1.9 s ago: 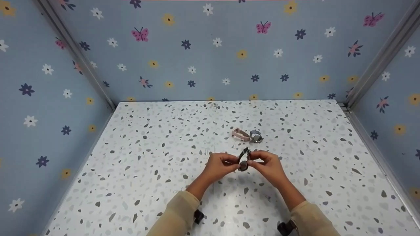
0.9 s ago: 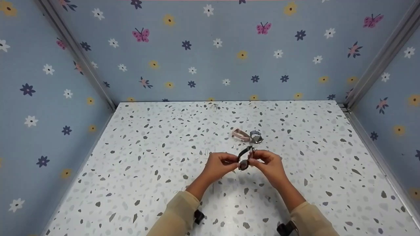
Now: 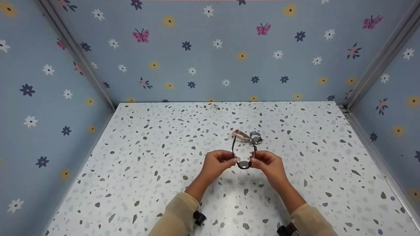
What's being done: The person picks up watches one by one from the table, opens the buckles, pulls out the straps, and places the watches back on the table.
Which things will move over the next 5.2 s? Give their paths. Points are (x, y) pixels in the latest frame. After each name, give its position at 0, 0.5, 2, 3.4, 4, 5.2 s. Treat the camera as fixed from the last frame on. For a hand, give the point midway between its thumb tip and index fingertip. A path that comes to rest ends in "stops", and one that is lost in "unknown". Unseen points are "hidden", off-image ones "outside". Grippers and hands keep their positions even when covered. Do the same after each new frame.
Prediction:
black strap watch: (243, 165) (241, 164) (217, 157) (191, 160) (189, 160) (187, 158)
left hand: (231, 155) (231, 153) (209, 147) (177, 150) (178, 153) (200, 158)
right hand: (246, 154) (242, 159) (255, 159) (261, 147) (260, 141) (252, 133)

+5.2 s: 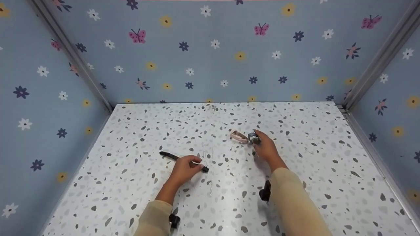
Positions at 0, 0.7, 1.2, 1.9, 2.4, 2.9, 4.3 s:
blue-grey strap watch: (253, 138) (253, 142) (253, 146) (253, 152) (251, 154) (247, 158) (243, 156)
left hand: (198, 160) (208, 157) (218, 156) (224, 152) (232, 153) (239, 154) (235, 152)
right hand: (250, 134) (249, 138) (251, 140) (250, 147) (248, 150) (244, 153) (242, 150)

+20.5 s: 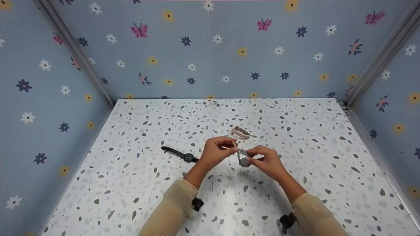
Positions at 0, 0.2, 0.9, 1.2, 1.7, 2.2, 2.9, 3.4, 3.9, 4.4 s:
left hand: (232, 142) (233, 145) (235, 153) (234, 151) (235, 151) (235, 152) (235, 153) stops

